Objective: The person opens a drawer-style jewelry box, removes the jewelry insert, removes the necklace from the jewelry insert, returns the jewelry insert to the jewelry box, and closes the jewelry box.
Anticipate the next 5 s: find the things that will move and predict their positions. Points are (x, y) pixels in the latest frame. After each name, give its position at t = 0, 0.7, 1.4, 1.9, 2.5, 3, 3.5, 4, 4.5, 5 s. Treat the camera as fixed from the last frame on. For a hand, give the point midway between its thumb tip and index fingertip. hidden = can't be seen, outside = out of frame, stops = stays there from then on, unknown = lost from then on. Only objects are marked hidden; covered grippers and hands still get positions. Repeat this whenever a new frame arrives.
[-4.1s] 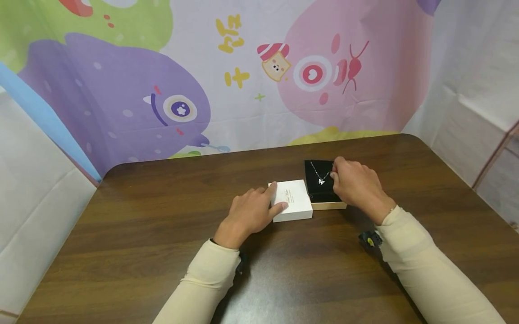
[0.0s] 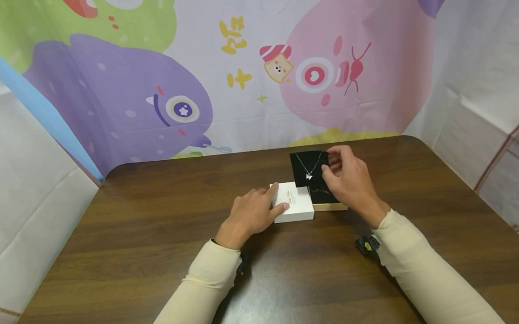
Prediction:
black foam jewelry insert: (310, 169) (307, 168) (304, 168) (303, 168) (301, 169) (299, 168) (299, 168) (296, 168) (293, 168) (292, 170)
silver pendant necklace: (309, 174) (305, 172) (303, 174) (301, 174) (299, 175) (298, 175) (297, 175) (294, 176) (291, 178) (289, 179)
right hand: (321, 160) (319, 159) (316, 161) (315, 161) (314, 162) (314, 161) (314, 161) (312, 163) (309, 166) (306, 169)

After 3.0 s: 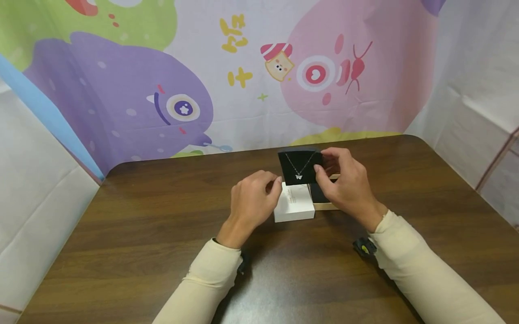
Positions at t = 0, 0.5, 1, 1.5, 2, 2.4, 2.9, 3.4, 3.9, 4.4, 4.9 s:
silver pendant necklace: (298, 174) (298, 174) (294, 175) (291, 177) (290, 178) stops
left hand: (275, 181) (276, 176) (279, 172) (280, 173) (279, 172) (278, 173) (277, 175) (275, 174) (274, 174) (277, 173) (277, 169)
right hand: (315, 160) (315, 160) (313, 162) (309, 165) (307, 168) stops

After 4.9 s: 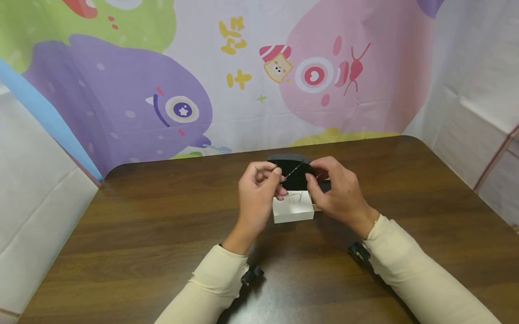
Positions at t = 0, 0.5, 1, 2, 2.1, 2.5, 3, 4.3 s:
black foam jewelry insert: (292, 173) (292, 172) (291, 174) (289, 176) (289, 176) (288, 177) (290, 177) (285, 187)
left hand: (276, 170) (278, 169) (271, 165) (267, 162) stops
right hand: (306, 170) (307, 170) (305, 172) (303, 173) (303, 173) (302, 173) (302, 173) (293, 183)

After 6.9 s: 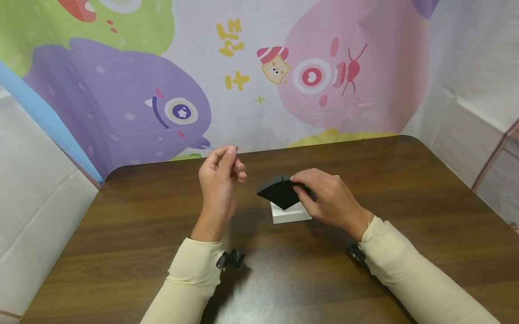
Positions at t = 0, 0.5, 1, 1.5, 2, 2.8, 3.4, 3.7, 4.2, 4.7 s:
silver pendant necklace: (242, 184) (249, 194) (253, 203) (250, 200) (254, 201) (251, 204) (247, 204) stops
left hand: (235, 150) (238, 153) (238, 155) (242, 157) (243, 163) (238, 175) (234, 184) (232, 188) (230, 190) (226, 194)

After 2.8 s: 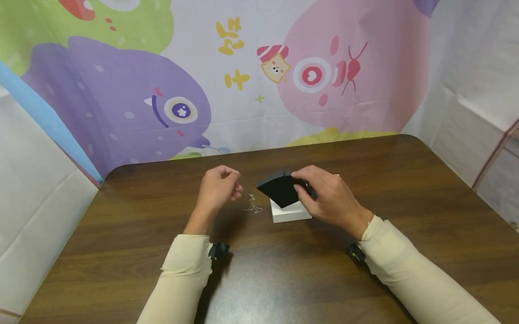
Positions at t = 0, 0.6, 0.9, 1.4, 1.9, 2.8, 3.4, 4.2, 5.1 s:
black foam jewelry insert: (281, 189) (281, 190) (281, 190) (281, 190) (281, 190) (281, 189) (291, 181) (300, 174) (313, 170)
left hand: (238, 175) (234, 183) (232, 187) (230, 189) (226, 194) (229, 190) (235, 189) (244, 188) (251, 191)
right hand: (290, 180) (291, 180) (290, 181) (290, 181) (290, 181) (291, 181) (300, 172) (311, 165) (322, 158)

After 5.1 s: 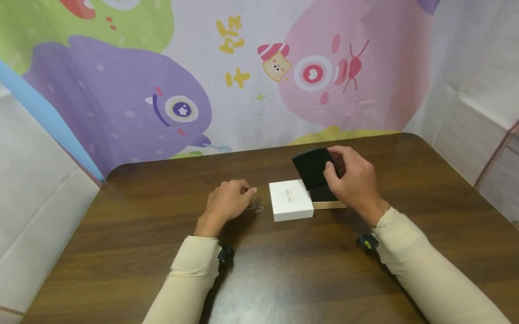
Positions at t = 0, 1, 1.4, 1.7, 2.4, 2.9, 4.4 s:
black foam jewelry insert: (314, 168) (320, 167) (322, 169) (324, 170) (325, 174) (324, 177) (323, 182)
right hand: (323, 157) (329, 156) (331, 156) (331, 157) (330, 161) (328, 165) (328, 172)

